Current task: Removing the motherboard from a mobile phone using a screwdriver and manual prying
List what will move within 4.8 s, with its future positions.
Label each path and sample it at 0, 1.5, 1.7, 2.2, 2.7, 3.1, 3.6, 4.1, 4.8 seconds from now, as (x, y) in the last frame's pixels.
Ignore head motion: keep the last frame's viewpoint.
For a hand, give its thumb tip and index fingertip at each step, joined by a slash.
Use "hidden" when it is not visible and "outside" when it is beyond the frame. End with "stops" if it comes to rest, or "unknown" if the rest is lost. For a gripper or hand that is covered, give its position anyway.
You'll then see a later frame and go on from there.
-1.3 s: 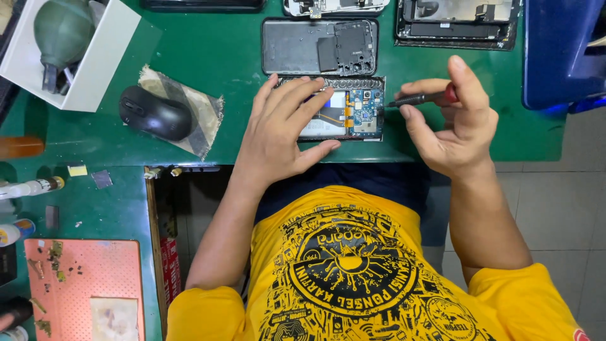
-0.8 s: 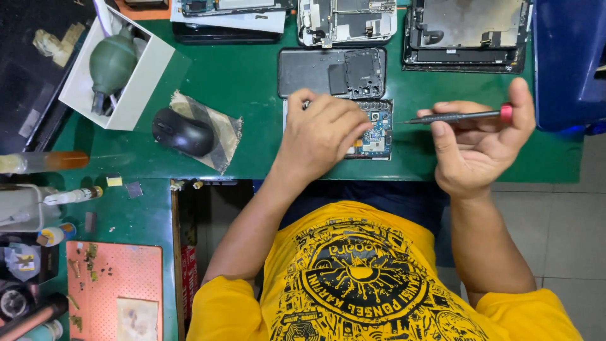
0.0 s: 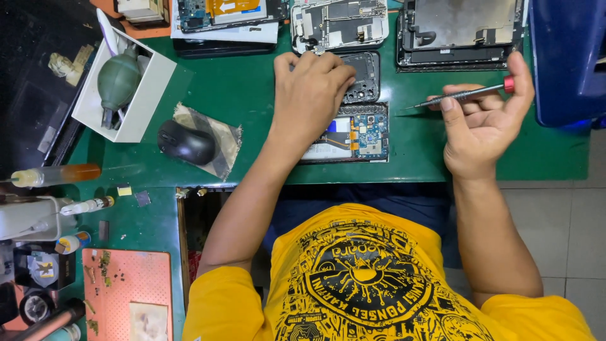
red-capped precision screwdriver: (466, 94) (411, 94) (411, 95) (413, 104) (418, 104) stops
left hand: (352, 75)/(350, 74) (347, 137)/(341, 136) (347, 142)/(344, 133) (343, 137)/(343, 135) (342, 141)/(343, 147) (340, 141)/(344, 154) (358, 150)/(350, 148) (343, 146)/(345, 146) (365, 160)/(358, 125)
right hand: (447, 97)/(516, 62) (421, 107)/(421, 87) (418, 105)/(418, 88) (419, 105)/(420, 89) (419, 102)/(419, 88) (419, 103)/(420, 89) (419, 104)/(419, 90) (418, 103)/(418, 89) (428, 110)/(422, 104)

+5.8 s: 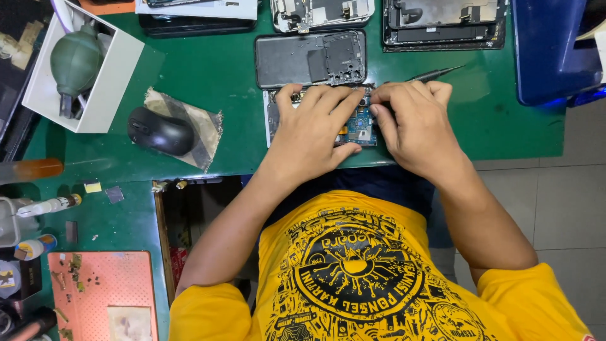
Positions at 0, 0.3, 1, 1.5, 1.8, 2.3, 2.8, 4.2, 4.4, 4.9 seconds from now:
blue phone motherboard: (361, 123) (364, 123) (375, 130) (414, 54) outside (384, 13) (387, 26) (386, 29) (384, 30) outside
small camera module: hidden hidden hidden hidden hidden hidden (388, 2) hidden hidden outside
left hand: (356, 150)/(360, 93) (355, 151)/(360, 93) (343, 142)/(334, 140) (327, 157)/(311, 106) (328, 156)/(308, 102) (337, 154)/(319, 92) (374, 53)/outside (381, 66)/(383, 14) (379, 67)/(379, 13) outside
right hand: (372, 105)/(373, 101) (367, 134)/(384, 83) (372, 129)/(385, 111) (422, 53)/(446, 24) outside (384, 18)/outside (396, 30)/outside (398, 12)/(399, 10) (402, 12)/(401, 12) (367, 33)/(370, 39)

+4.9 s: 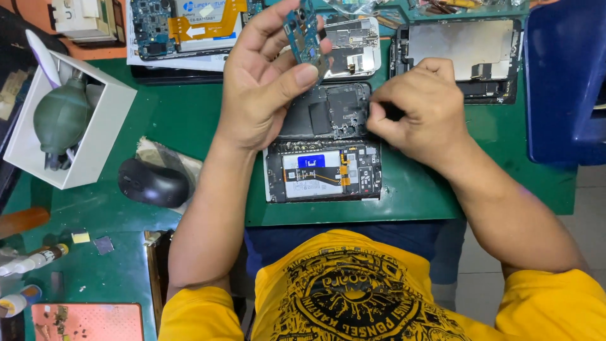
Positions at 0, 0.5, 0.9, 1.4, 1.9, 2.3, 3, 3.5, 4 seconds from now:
blue phone motherboard: (307, 40) (319, 53) (354, 86) (388, 104) (389, 107) (389, 107) (299, 32) (321, 53) (359, 84)
small camera module: (302, 15) (320, 27) (358, 56) (371, 72) (384, 86) (393, 96) hidden hidden hidden
left hand: (313, 73)/(292, 9) (320, 86)/(312, 30) (347, 108)/(354, 55) (379, 145)/(376, 92) (384, 143)/(382, 94) (385, 143)/(384, 90) (305, 67)/(286, 9) (321, 89)/(311, 20) (350, 112)/(347, 60)
right hand: (374, 98)/(377, 105) (357, 104)/(363, 112) (396, 92)/(395, 92) (397, 100)/(403, 98) (394, 98)/(399, 103) (401, 95)/(406, 95) (373, 92)/(376, 105) (362, 86)/(364, 97) (398, 91)/(397, 87)

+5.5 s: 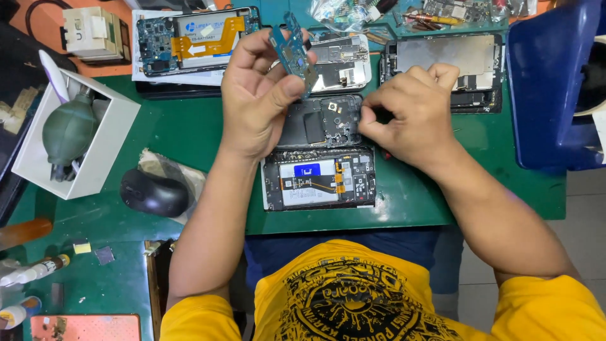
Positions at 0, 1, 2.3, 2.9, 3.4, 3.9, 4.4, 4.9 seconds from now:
blue phone motherboard: (294, 57) (345, 118) (366, 128) (345, 133) (349, 131) (359, 137) (361, 138) (367, 136)
left hand: (300, 82)/(280, 38) (335, 148)/(341, 66) (370, 156)/(369, 98) (349, 171)/(327, 103) (357, 170)/(331, 103) (364, 171)/(344, 106) (366, 175)/(346, 107) (374, 170)/(357, 108)
right hand: (367, 101)/(369, 109) (387, 135)/(389, 123) (404, 98)/(403, 98) (359, 114)/(364, 113) (399, 142)/(409, 92) (376, 169)/(395, 111) (375, 169)/(398, 111) (392, 169)/(369, 132)

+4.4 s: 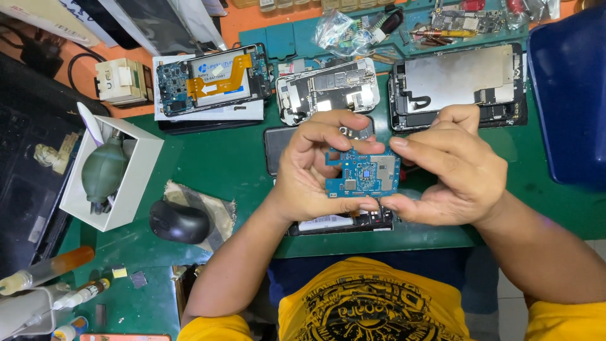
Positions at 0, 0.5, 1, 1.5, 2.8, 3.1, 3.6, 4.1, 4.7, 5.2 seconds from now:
blue phone motherboard: (363, 173) (368, 172) (367, 173) (364, 170) (360, 159) (351, 144) (352, 140) (357, 143) stops
left hand: (369, 212)/(343, 147) (377, 206)/(353, 149) (373, 207)/(349, 151) (372, 203)/(347, 143) (373, 178)/(338, 116) (370, 159)/(327, 102) (367, 155)/(325, 104) (367, 159)/(333, 105) stops
right hand: (381, 202)/(399, 144) (395, 206)/(370, 167) (393, 206)/(395, 135) (392, 205)/(384, 130) (392, 172)/(389, 120) (402, 145)/(417, 91) (419, 124)/(409, 126) (372, 171)/(384, 108) (370, 162)/(382, 114) (369, 164)/(380, 117)

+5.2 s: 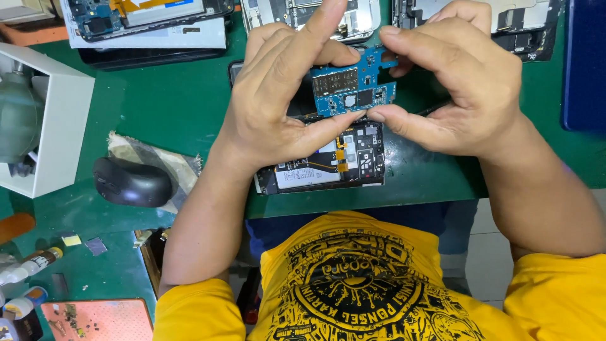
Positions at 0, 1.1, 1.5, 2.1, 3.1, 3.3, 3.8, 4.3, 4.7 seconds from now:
blue phone motherboard: (354, 84) (356, 87) (356, 87) (356, 86) (359, 84) (359, 84) (360, 86) (360, 93) (364, 98)
left hand: (370, 103)/(330, 13) (365, 106)/(334, 15) (367, 107)/(336, 17) (368, 109)/(332, 12) (365, 116)/(306, 1) (366, 117)/(308, 4) (368, 117)/(310, 3) (371, 124)/outside (374, 125)/(316, 15)
right hand: (367, 109)/(389, 39) (370, 112)/(391, 42) (368, 111)/(392, 44) (368, 111)/(393, 40) (372, 121)/(401, 42) (373, 120)/(399, 42) (374, 124)/(399, 42) (375, 125)/(403, 45) (376, 126)/(409, 51)

